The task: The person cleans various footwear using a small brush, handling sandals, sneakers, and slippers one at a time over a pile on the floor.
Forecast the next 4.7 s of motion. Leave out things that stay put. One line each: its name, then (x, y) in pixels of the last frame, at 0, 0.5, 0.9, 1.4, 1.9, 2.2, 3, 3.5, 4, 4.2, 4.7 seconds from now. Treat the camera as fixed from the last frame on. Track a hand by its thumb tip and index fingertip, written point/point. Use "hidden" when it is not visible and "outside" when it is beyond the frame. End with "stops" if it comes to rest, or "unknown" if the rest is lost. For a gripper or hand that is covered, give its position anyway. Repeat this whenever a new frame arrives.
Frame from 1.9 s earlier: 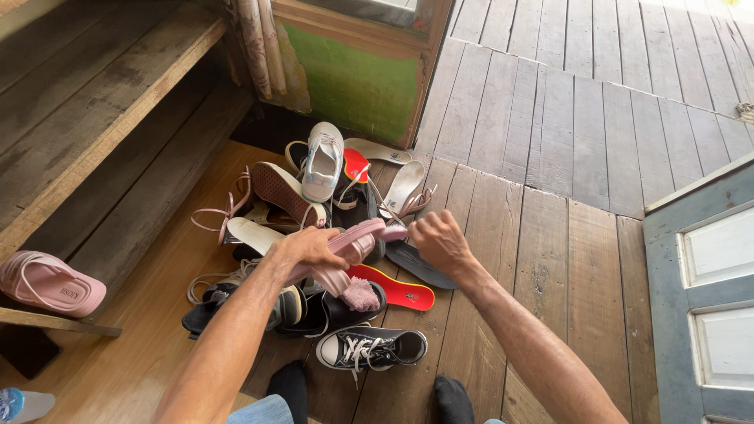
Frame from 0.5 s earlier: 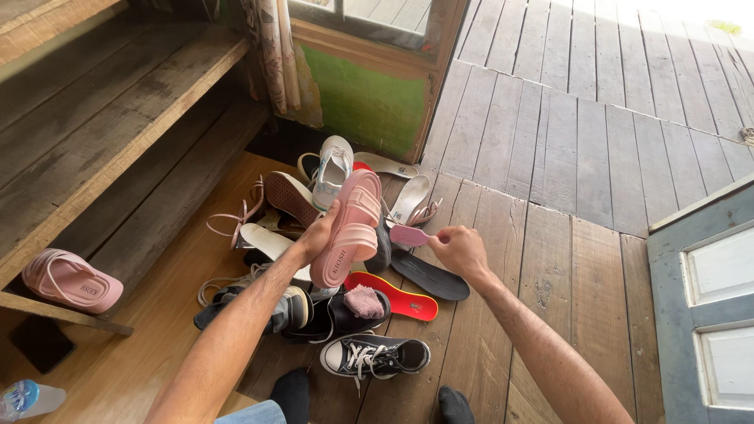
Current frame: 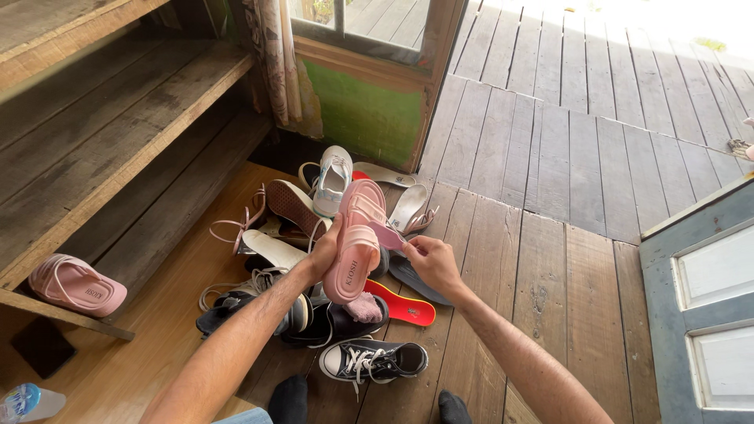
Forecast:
pink two-strap sandal: (356, 241) (365, 254) (373, 273) (355, 282) (344, 279) (353, 283) (321, 262) (339, 267) (306, 264) (299, 262) (290, 260)
small pink brush: (392, 239) (393, 247) (392, 260) (391, 275) (373, 274) (373, 271) (392, 281) (350, 274) (367, 294) (361, 277) (363, 304)
left hand: (338, 216)/(367, 229) (345, 228)/(375, 240) (351, 251)/(385, 261) (331, 266)/(359, 273) (315, 268)/(346, 268) (326, 275)/(350, 271) (301, 268)/(314, 253) (320, 277)/(327, 258) (290, 280)/(292, 258) (285, 280)/(291, 257) (273, 277)/(280, 258)
right hand: (405, 244)/(406, 246) (400, 253)/(403, 256) (398, 255)/(397, 269) (409, 275)/(414, 276) (387, 279)/(390, 286) (382, 274)/(388, 279) (404, 286)/(411, 300) (370, 274)/(365, 286) (379, 298)/(387, 311) (377, 285)/(379, 299) (378, 309)/(381, 314)

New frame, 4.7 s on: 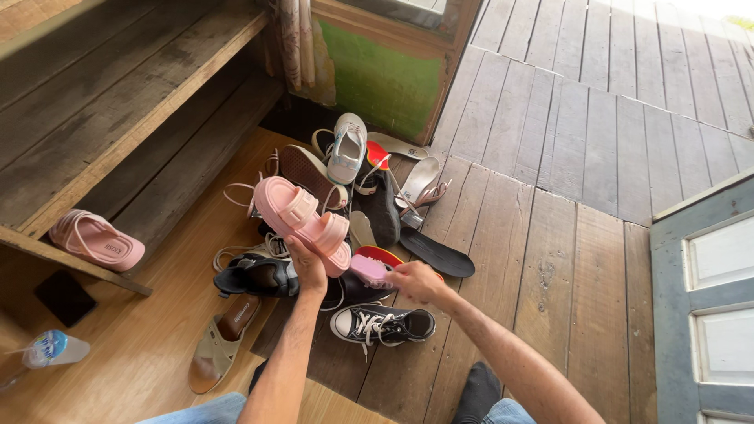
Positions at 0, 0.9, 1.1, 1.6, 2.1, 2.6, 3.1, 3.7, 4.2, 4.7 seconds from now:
pink two-strap sandal: (303, 225) (297, 229) (287, 231) (321, 236) (342, 257) (353, 279) (353, 285) (357, 292) (352, 297) (356, 285)
small pink brush: (373, 271) (361, 247) (394, 236) (367, 259) (385, 251) (404, 231) (413, 226) (401, 239) (360, 265) (406, 227)
left hand: (288, 240)/(292, 223) (297, 237)/(285, 235) (271, 242)/(282, 223) (296, 227)/(332, 224) (316, 239)/(344, 239) (335, 261)/(353, 267) (345, 267)/(360, 279) (360, 284)/(350, 281) (356, 284)/(339, 289) (357, 279)/(348, 276)
right hand: (388, 276)/(390, 281) (377, 259)/(377, 268) (404, 248)/(401, 259) (382, 264)/(385, 277) (399, 254)/(401, 268) (417, 240)/(416, 254) (427, 233)/(429, 242) (417, 247)/(421, 253) (377, 267)/(384, 273) (418, 237)/(418, 251)

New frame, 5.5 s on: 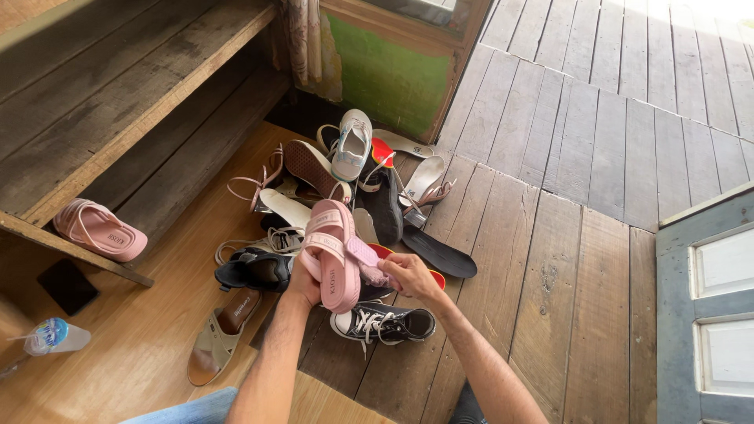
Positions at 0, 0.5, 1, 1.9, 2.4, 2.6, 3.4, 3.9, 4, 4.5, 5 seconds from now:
pink two-strap sandal: (331, 253) (320, 243) (320, 234) (319, 229) (313, 226) (325, 226) (360, 247) (377, 273) (381, 269) (385, 266) (367, 253)
small pink brush: (366, 254) (370, 251) (353, 261) (360, 251) (385, 236) (369, 252) (390, 210) (389, 223) (399, 206) (430, 199) (385, 218)
left hand: (318, 243)/(331, 239) (310, 238)/(319, 230) (311, 239)/(314, 231) (320, 239)/(295, 230) (317, 235)/(285, 224) (330, 238)/(294, 221) (359, 250)/(347, 233) (379, 267)/(368, 248) (372, 259)/(368, 247) (358, 253)/(394, 260) (339, 238)/(354, 239)
right hand: (381, 262)/(381, 274) (386, 260)/(388, 272) (370, 270)/(372, 274) (370, 258)/(373, 269) (399, 248)/(395, 257) (374, 256)/(375, 265) (389, 235)/(395, 223) (387, 246)/(390, 248) (399, 239)/(404, 246) (421, 226)/(409, 227) (397, 235)/(393, 249)

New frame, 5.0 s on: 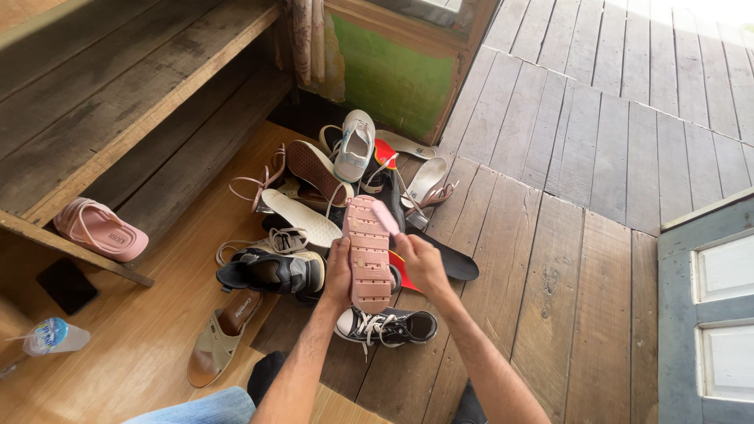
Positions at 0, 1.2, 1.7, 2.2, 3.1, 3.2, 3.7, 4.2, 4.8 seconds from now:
pink two-strap sandal: (369, 254) (437, 194) (442, 184) (454, 182) (461, 198) (457, 199) (457, 205) (452, 216) (444, 191)
small pink brush: (388, 220) (464, 200) (476, 208) (474, 207) (465, 195) (469, 203) (469, 204) (467, 200) (459, 213)
left hand: (342, 239)/(357, 240) (435, 194)/(429, 186) (443, 187)/(434, 178) (457, 187)/(449, 182) (455, 193)/(453, 187) (453, 195)/(449, 187) (451, 198)/(449, 191) (448, 209)/(447, 205) (440, 189)/(436, 181)
right hand: (400, 237)/(396, 251) (475, 208)/(473, 222) (479, 215)/(476, 228) (481, 214)/(479, 227) (474, 206)/(469, 223) (474, 211)/(470, 226) (476, 212)/(471, 227) (472, 211)/(468, 223) (466, 221)/(465, 238)

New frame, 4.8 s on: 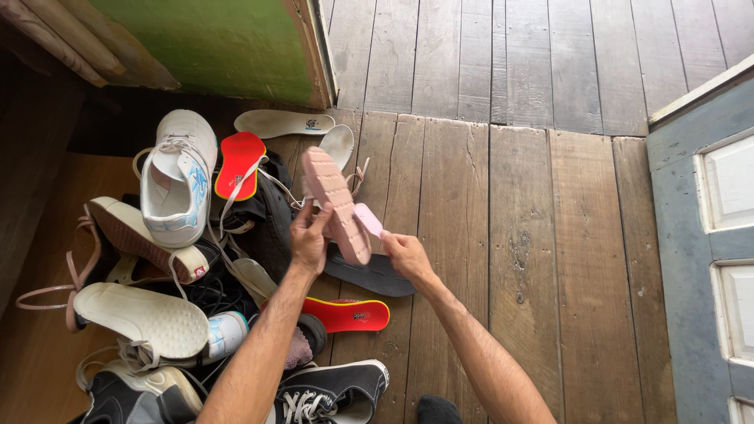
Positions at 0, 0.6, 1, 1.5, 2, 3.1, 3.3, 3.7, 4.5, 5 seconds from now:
pink two-strap sandal: (337, 206) (325, 195) (324, 190) (324, 193) (335, 202) (352, 235) (347, 234) (357, 241) (331, 251) (242, 281)
small pink brush: (371, 223) (361, 222) (387, 203) (394, 209) (388, 203) (407, 194) (406, 193) (411, 209) (405, 228) (412, 241)
left hand: (327, 210)/(324, 192) (320, 201)/(308, 181) (312, 196)/(297, 176) (314, 199)/(307, 180) (328, 209)/(320, 186) (357, 255)/(348, 231) (350, 256)/(345, 230) (356, 273)/(357, 248) (335, 290)/(334, 267) (266, 296)/(239, 258)
right hand: (383, 232)/(388, 254) (380, 232)/(386, 256) (406, 216)/(406, 238) (410, 222)/(410, 244) (404, 216)/(406, 239) (421, 198)/(421, 215) (421, 205)/(423, 225) (422, 217)/(425, 233) (417, 253)/(423, 236) (290, 341)/(303, 311)

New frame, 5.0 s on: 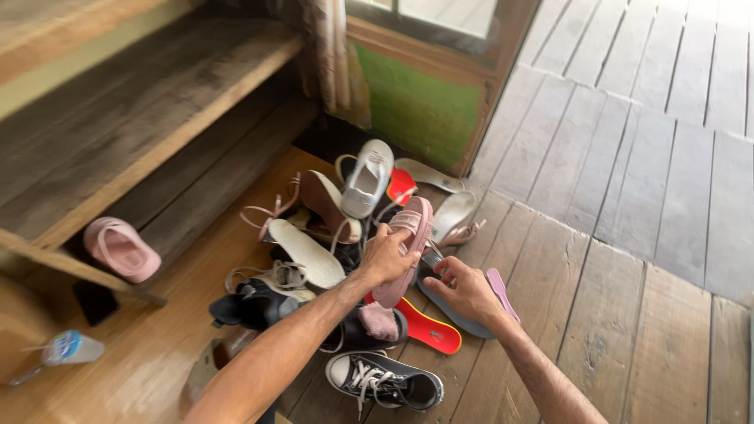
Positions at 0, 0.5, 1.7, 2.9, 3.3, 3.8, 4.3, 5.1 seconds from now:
pink two-strap sandal: (404, 245) (310, 256) (183, 250) (151, 234) (157, 234) (160, 231) stops
beige cross-strap sandal: (212, 365) (212, 365) (212, 365) (212, 365) (212, 365) (212, 365) (212, 365) (245, 363)
left hand: (417, 258)/(406, 233) (348, 262)/(317, 221) (186, 243)/(169, 233) (161, 271)/(155, 265) (163, 271)/(155, 260) (159, 265)/(150, 253) (218, 309)/(220, 303) (247, 368)/(250, 361)
right hand: (430, 284)/(439, 275) (314, 332)/(350, 332) (222, 252)/(246, 264) (175, 233)/(190, 241) (179, 234)/(194, 241) (184, 228)/(200, 242) (226, 280)/(234, 275) (250, 337)/(250, 326)

